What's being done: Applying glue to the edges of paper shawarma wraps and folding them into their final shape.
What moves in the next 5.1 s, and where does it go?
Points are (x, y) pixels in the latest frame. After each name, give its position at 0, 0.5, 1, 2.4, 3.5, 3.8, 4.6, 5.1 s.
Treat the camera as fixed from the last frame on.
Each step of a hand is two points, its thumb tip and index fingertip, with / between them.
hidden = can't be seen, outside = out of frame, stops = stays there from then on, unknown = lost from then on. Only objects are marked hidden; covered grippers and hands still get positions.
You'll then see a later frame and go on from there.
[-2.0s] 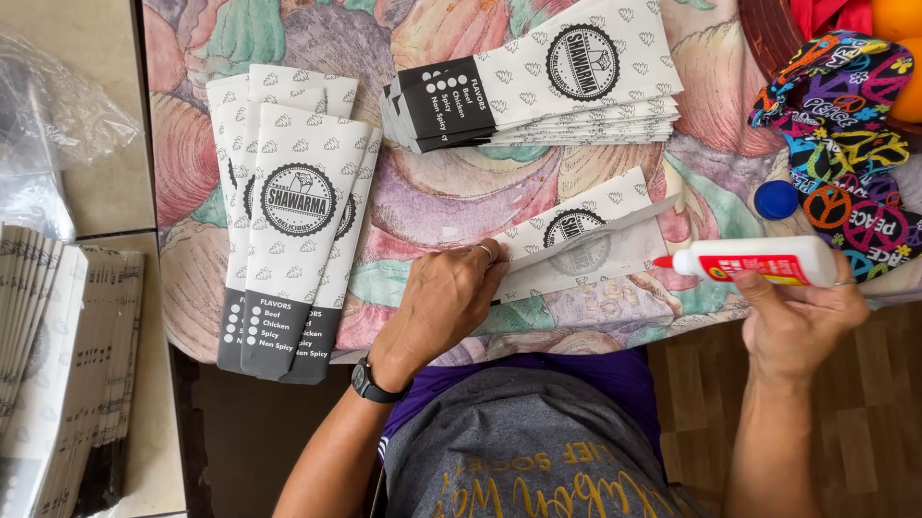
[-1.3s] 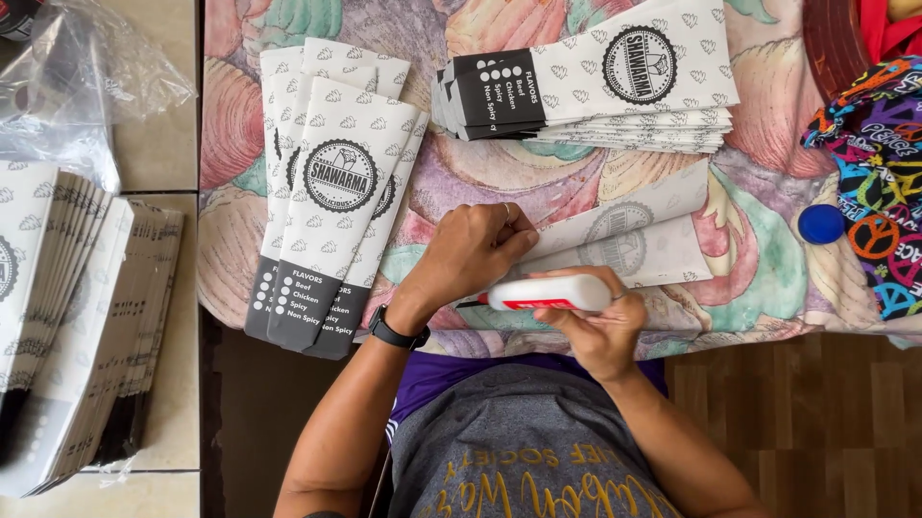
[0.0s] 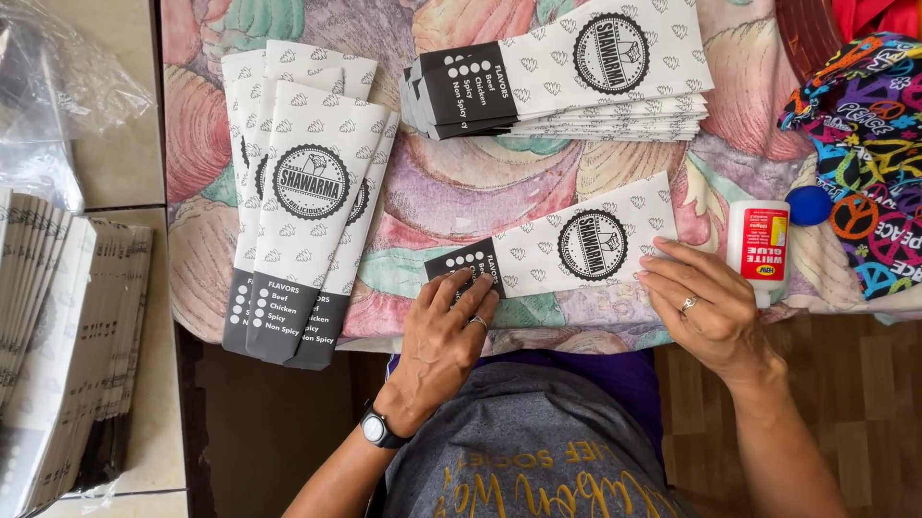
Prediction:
printed paper shawarma wrapper: (559, 252) (559, 254) (556, 255) (560, 255) (309, 209) (299, 221) stops
printed paper shawarma wrapper: (571, 66) (571, 66) (571, 66) (571, 66) (571, 66) (571, 66) (563, 95) (560, 228)
left hand: (475, 306)/(493, 293) (499, 321)/(525, 287) (520, 313)/(515, 296) (500, 299)/(482, 243) (346, 164)/(310, 135) (486, 143)/(504, 91) (529, 142)/(534, 127) (519, 276)/(530, 258)
right hand: (646, 271)/(640, 274) (647, 273)/(642, 277) (576, 285)/(584, 203) (662, 301)/(693, 255) unknown

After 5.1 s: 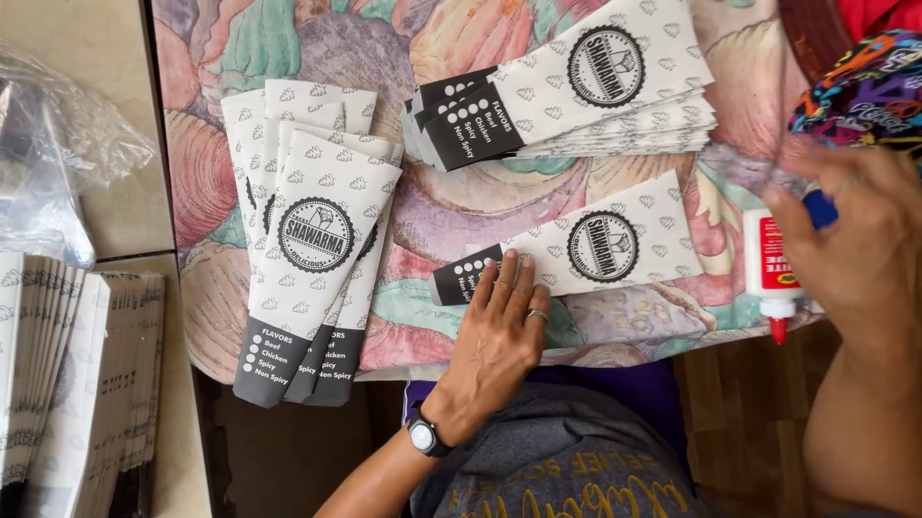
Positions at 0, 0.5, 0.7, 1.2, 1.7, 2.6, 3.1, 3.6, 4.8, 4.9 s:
white glue bottle with red nozzle: (774, 260) (811, 265) (849, 280) (764, 280) (774, 278) (530, 314) (752, 270) (771, 265) stops
left hand: (532, 308)/(541, 289) (499, 298)/(535, 284) (530, 291)/(532, 287) (525, 272)/(499, 293) (524, 272)/(517, 275) (511, 262)/(515, 268) (530, 307)/(530, 293) (527, 314)/(540, 301) (537, 315)/(513, 311) (574, 277)/(561, 252)
right hand: (775, 189)/(793, 167) (800, 271)/(820, 250) (848, 291)/(888, 261) (747, 286)/(804, 275) (759, 284)/(821, 265) (509, 336)/(528, 303) (758, 260)/(814, 229) (658, 286)/(654, 286) (591, 295)/(599, 206) (589, 300)/(596, 206)

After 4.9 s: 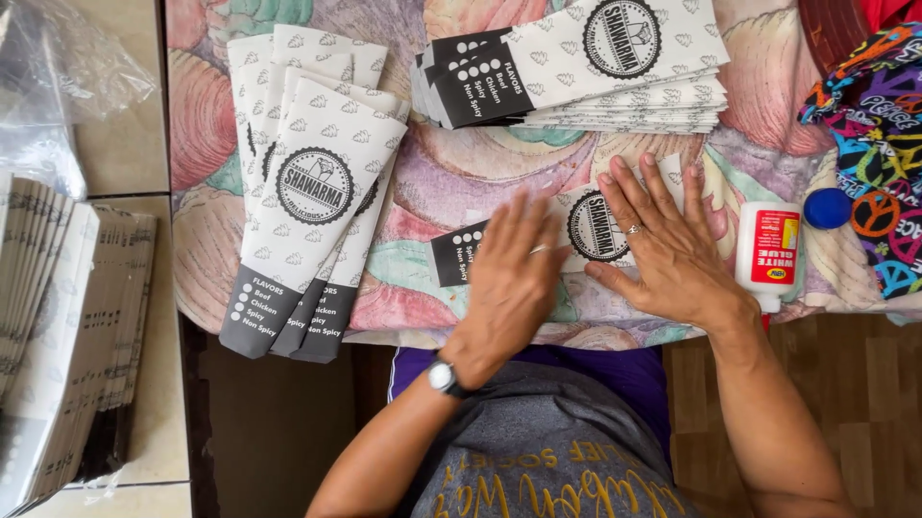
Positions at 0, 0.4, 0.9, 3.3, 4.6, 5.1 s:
printed paper shawarma wrapper: (569, 235) (564, 236) (565, 234) (292, 202) stops
printed paper shawarma wrapper: (582, 55) (582, 55) (582, 55) (588, 82) (576, 232) (575, 230)
left hand: (573, 244)/(562, 218) (514, 275)/(452, 210) (500, 275)/(441, 213) (524, 143)/(538, 121) (509, 276)/(520, 268) (523, 275)/(524, 254)
right hand: (585, 271)/(601, 175) (591, 271)/(613, 174) (626, 325)/(674, 226) (661, 69)/(674, 38) (648, 261)/(639, 260) (750, 242)/(813, 206)

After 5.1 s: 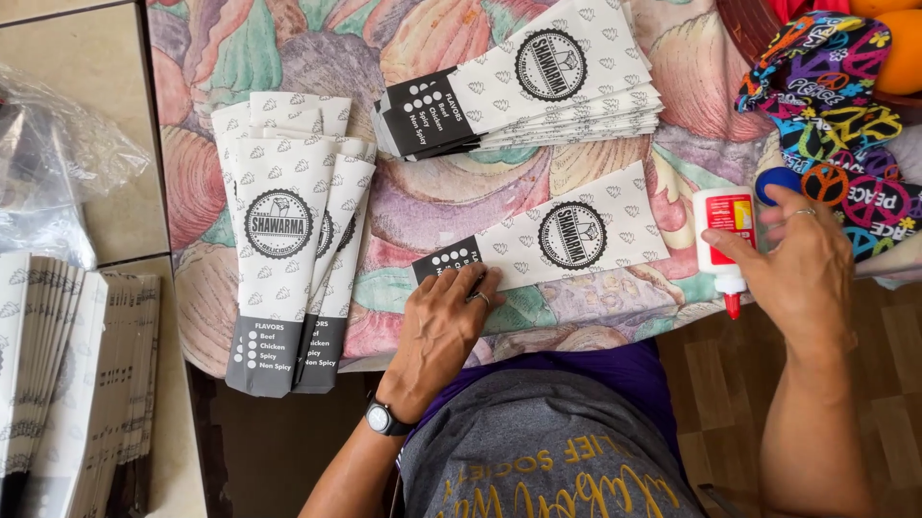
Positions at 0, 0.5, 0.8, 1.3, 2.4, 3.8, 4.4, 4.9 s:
white glue bottle with red nozzle: (726, 237) (775, 251) (709, 252) (713, 255) (468, 291) (687, 228) stops
left hand: (495, 294)/(493, 274) (469, 276)/(487, 272) (484, 264)/(481, 279) (484, 260)/(474, 276) (476, 248)/(474, 253) (447, 303)/(458, 293) (489, 327)/(492, 291) (547, 254)/(532, 220)
right hand: (707, 237)/(761, 195) (773, 260)/(830, 231) (709, 257)/(757, 242) (717, 259)/(764, 248) (483, 302)/(510, 268) (614, 260)/(611, 263) (566, 259)/(562, 234) (569, 280)/(555, 197)

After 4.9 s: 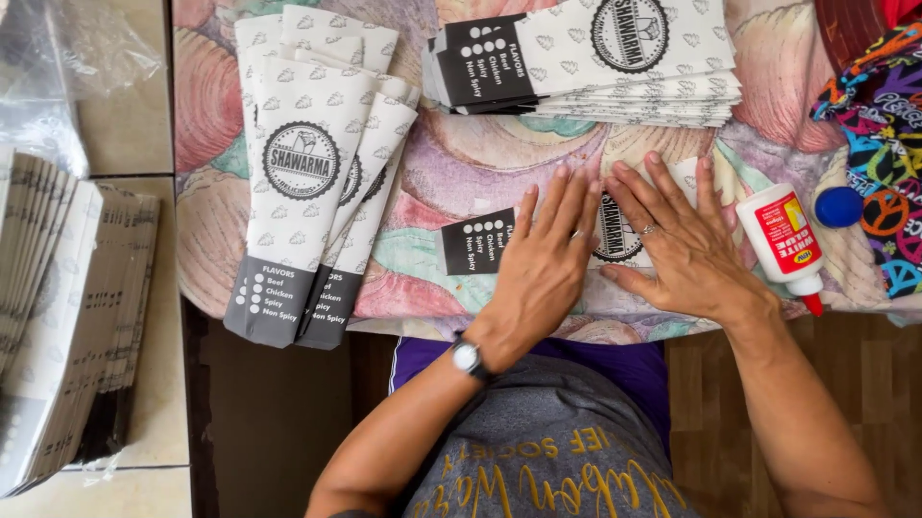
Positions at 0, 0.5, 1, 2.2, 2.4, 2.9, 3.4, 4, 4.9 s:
white glue bottle with red nozzle: (782, 239) (782, 239) (782, 239) (790, 243) (889, 252) (749, 255) (791, 254) (631, 260) (798, 240)
printed paper shawarma wrapper: (589, 233) (568, 236) (320, 187) stops
printed paper shawarma wrapper: (588, 43) (588, 43) (588, 43) (571, 218) (573, 218) (579, 219) (576, 220) (578, 218) (570, 222)
left hand: (587, 239)/(580, 200) (526, 269)/(461, 203) (495, 277)/(485, 210) (526, 263)/(525, 232) (527, 265)/(525, 238) (519, 224)/(499, 239) (515, 226)/(495, 234) (509, 219)/(500, 221) (516, 262)/(509, 247)
right hand: (605, 269)/(610, 179) (576, 338)/(610, 203) (685, 258)/(709, 204) (781, 268)/(816, 248) (849, 276)/(902, 239) (719, 258)/(765, 258) (768, 254)/(831, 240) (609, 274)/(642, 256) (787, 232)/(845, 212)

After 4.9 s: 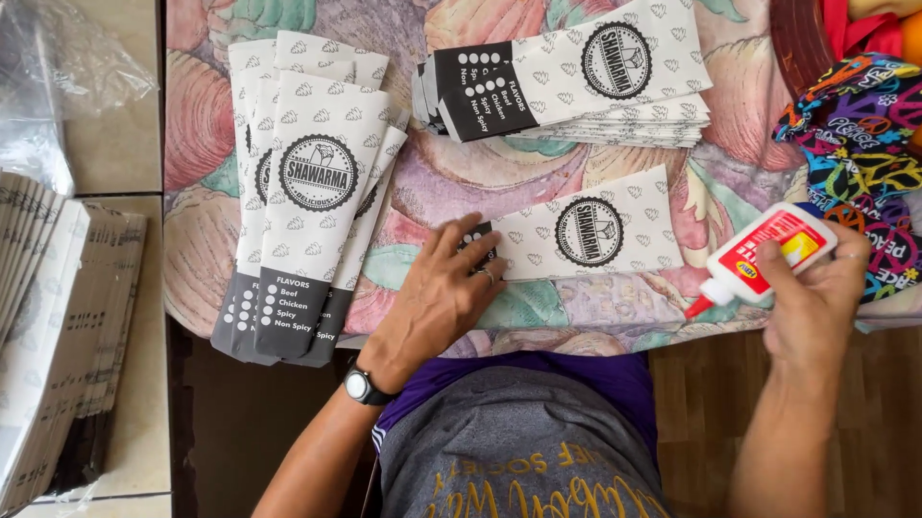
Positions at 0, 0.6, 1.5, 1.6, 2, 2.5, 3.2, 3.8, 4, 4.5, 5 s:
white glue bottle with red nozzle: (768, 255) (751, 258) (751, 258) (751, 258) (751, 258) (751, 258) (751, 258) (751, 258) (751, 258) (817, 285) (761, 294)
printed paper shawarma wrapper: (556, 240) (549, 247) (549, 249) (549, 244) (554, 247) (548, 245) (553, 307) (325, 215) stops
printed paper shawarma wrapper: (576, 75) (576, 75) (576, 75) (576, 75) (576, 75) (576, 75) (581, 76) (562, 255) stops
left hand: (506, 279)/(499, 264) (465, 285)/(482, 273) (499, 300)/(504, 281) (501, 297)/(499, 281) (555, 262)/(537, 205) (506, 290)/(444, 220) (513, 324)/(542, 291) (307, 218)/(277, 192) (453, 259)/(478, 234) (539, 281)/(533, 268) (530, 259)/(519, 276)
right hand: (757, 247)/(808, 228) (635, 280)/(627, 279) (571, 270)/(580, 212) (574, 274)/(591, 198) (574, 284)/(592, 194) (557, 359)/(585, 248) (625, 147)/(621, 90) (600, 290)/(610, 259) (725, 270)/(792, 232) (794, 296)/(836, 276) (744, 301)/(790, 283)

